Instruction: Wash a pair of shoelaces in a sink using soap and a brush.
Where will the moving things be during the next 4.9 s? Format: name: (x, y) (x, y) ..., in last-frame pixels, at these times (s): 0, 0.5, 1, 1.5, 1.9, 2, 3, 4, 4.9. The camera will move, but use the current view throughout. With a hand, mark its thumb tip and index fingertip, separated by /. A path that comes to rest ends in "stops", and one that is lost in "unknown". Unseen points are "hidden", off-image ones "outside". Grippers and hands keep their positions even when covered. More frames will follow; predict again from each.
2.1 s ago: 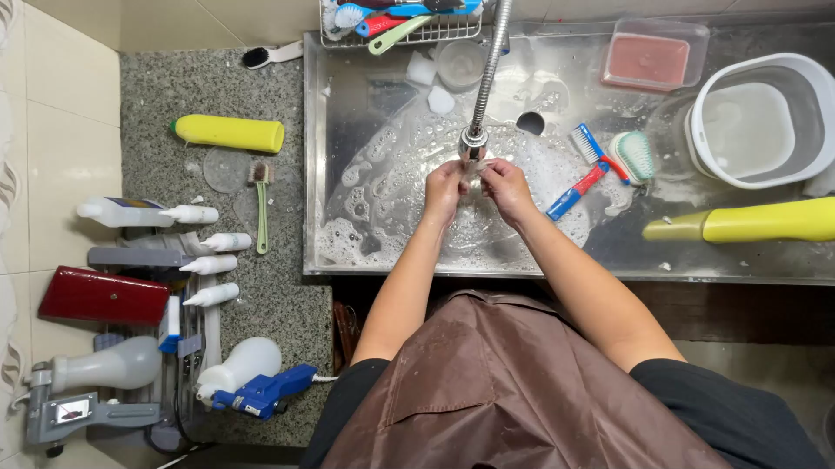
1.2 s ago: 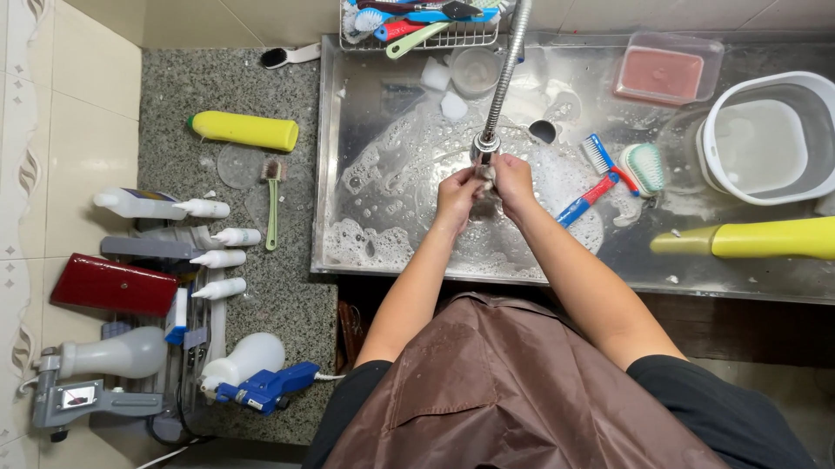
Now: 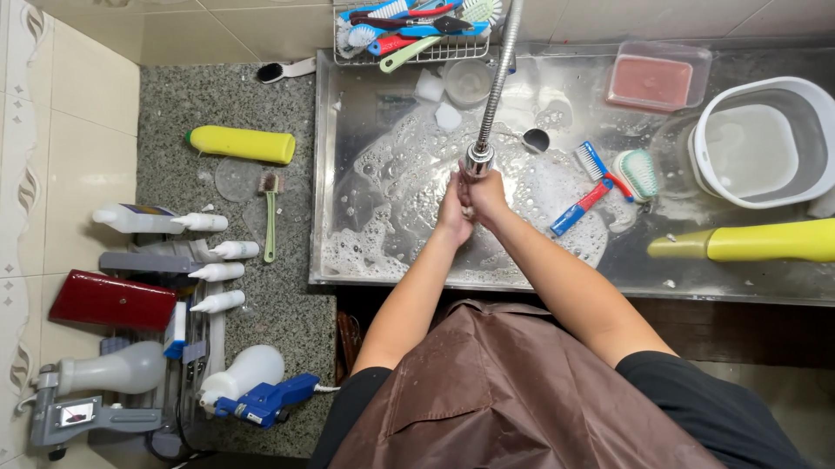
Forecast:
white shoelace: (468, 206) (478, 188) (485, 190) (480, 192) (482, 198) (481, 195) (476, 183) (477, 189) (478, 197)
left hand: (453, 174)/(474, 174) (480, 173)/(486, 170) (488, 181)/(492, 174) (478, 179)/(486, 176) (469, 171)/(482, 172) (465, 172)/(476, 173) (428, 174)/(451, 170) (467, 173)/(485, 167) (484, 178)/(485, 176)
right hand: (462, 166)/(461, 181) (524, 157)/(503, 153) (520, 167)/(491, 171) (487, 188)/(483, 187) (499, 176)/(488, 182) (499, 173)/(488, 179) (476, 161)/(462, 151) (509, 172)/(510, 168) (518, 176)/(490, 179)

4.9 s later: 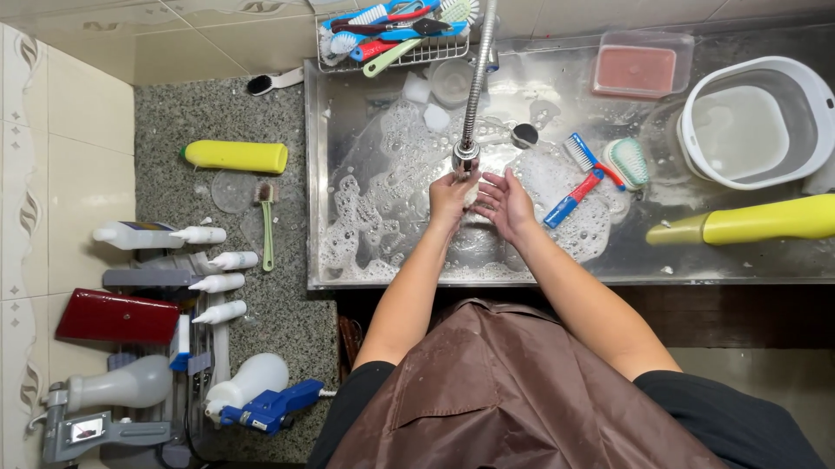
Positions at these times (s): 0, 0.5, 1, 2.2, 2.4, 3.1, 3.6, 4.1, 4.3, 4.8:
white shoelace: (470, 193) (467, 183) (463, 189) (465, 187) (517, 180) (714, 157) (700, 143) stops
white shoelace: (496, 125) (496, 125) (496, 125) (496, 125) (496, 125) (496, 125) (496, 125) (496, 125) (496, 125) (428, 232)
left hand: (475, 173)/(476, 172) (468, 187)/(468, 177) (458, 190)/(458, 174) (448, 83)/(452, 80) (455, 57)/(473, 57) (466, 84)/(485, 87) (415, 204)/(410, 193) (416, 216)/(407, 201) (421, 224)/(413, 210) (416, 239)/(423, 228)
right hand: (509, 169)/(481, 174) (486, 182)/(480, 175) (478, 175)/(470, 173) (470, 174)/(469, 169) (495, 173)/(501, 188) (768, 147)/(722, 145) (520, 185)/(522, 177) (454, 179)/(453, 151) (442, 174)/(436, 155) (426, 239)/(423, 232)

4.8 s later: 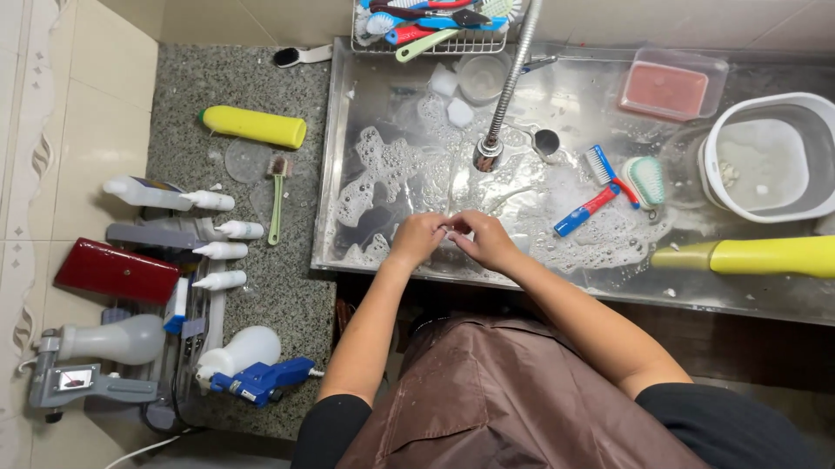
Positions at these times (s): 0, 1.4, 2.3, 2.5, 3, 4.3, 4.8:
white shoelace: (450, 228) (418, 192) (426, 196) (423, 183) (431, 191) (463, 133) (516, 115)
left hand: (442, 234)/(450, 224) (304, 172)/(317, 173) (282, 182)/(287, 172) (273, 177)/(273, 170) (299, 177)/(302, 171) (514, 189)/(511, 184) (498, 189)/(502, 183)
right hand: (454, 236)/(452, 228) (535, 217)/(532, 216) (580, 187)/(576, 188) (579, 182)/(578, 184) (561, 185)/(564, 184) (490, 114)/(473, 98) unknown

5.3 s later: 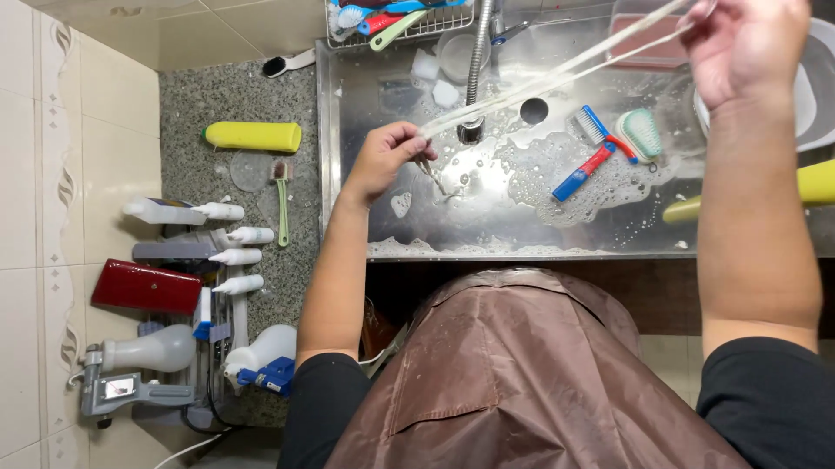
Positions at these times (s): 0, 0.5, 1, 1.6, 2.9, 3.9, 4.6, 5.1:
white shoelace: (535, 86) (476, 154) (462, 167) (481, 175) (482, 165) (455, 177) stops
blue scrub brush with red and blue handle: (583, 171) (583, 171) (583, 171) (583, 171) (534, 129) (427, 134) (432, 126) (424, 130)
left hand: (425, 145)/(430, 147) (448, 120)/(447, 134) (438, 145)/(446, 142) (423, 199)/(427, 200) (434, 224)/(431, 200) stops
right hand: (719, 2)/outside (526, 168)/(524, 155) (489, 176)/(474, 190) (571, 149)/(578, 143) (587, 149)/(571, 136) (477, 169)/(478, 158) (487, 169)/(485, 158) (485, 176)/(482, 163)

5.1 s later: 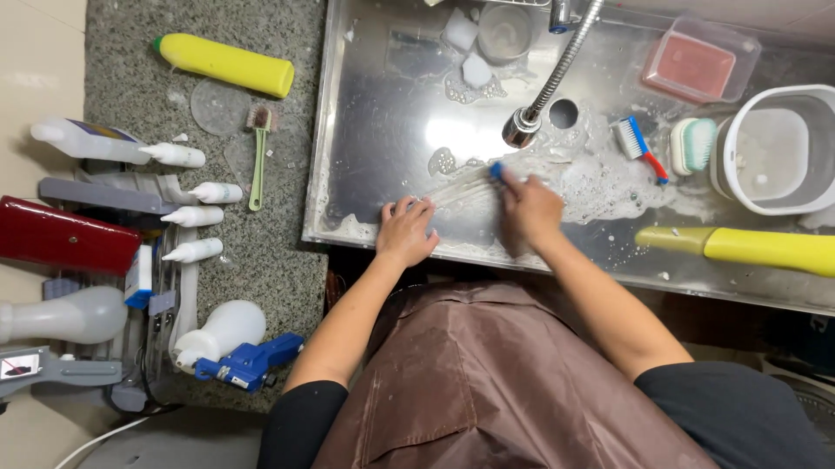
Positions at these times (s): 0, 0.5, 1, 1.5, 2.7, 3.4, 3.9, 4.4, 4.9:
white shoelace: (466, 186) (505, 175) (487, 180) (494, 174) (502, 171) (487, 182) (497, 183) (476, 177) (514, 173)
blue scrub brush with red and blue handle: (501, 176) (458, 198) (530, 176) (565, 164) (478, 190) (544, 165) (586, 181) (525, 156) (449, 183)
right hand: (497, 189)/(496, 173) (476, 206)/(472, 190) (533, 186)/(537, 176) (558, 179)/(561, 167) (505, 196)/(501, 178) (552, 176)/(555, 162) (587, 189)/(589, 174) (524, 187)/(519, 169) (469, 188)/(462, 172)

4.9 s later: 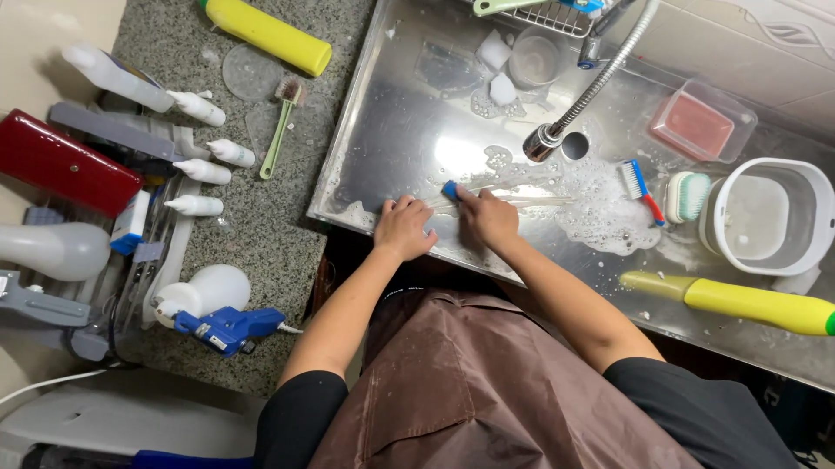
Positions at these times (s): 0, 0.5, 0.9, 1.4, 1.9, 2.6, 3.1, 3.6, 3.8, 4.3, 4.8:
white shoelace: (515, 197) (461, 198) (459, 201) (457, 197) (473, 194) (477, 190) (498, 186) (454, 199) (478, 195) (439, 197) (440, 203)
blue scrub brush with red and blue handle: (453, 194) (494, 190) (494, 185) (493, 180) (508, 179) (515, 174) (435, 190) (477, 184) (433, 199) (466, 207) (471, 174)
left hand: (432, 233)/(429, 212) (430, 234)/(426, 202) (429, 236)/(425, 201) (426, 235)/(423, 199) (427, 235)/(425, 202) (424, 232)/(421, 200) (411, 230)/(413, 201) (407, 231)/(412, 210) (407, 235)/(406, 222) (406, 239)/(415, 210) (411, 234)/(418, 214)
right hand: (471, 203)/(466, 188) (499, 202)/(497, 187) (499, 201)/(491, 183) (496, 190)/(487, 178) (529, 194)/(528, 177) (519, 190)/(518, 175) (450, 203)/(448, 187) (474, 205)/(477, 186) (440, 213)/(441, 197) (460, 220)/(473, 203) (471, 191)/(482, 184)

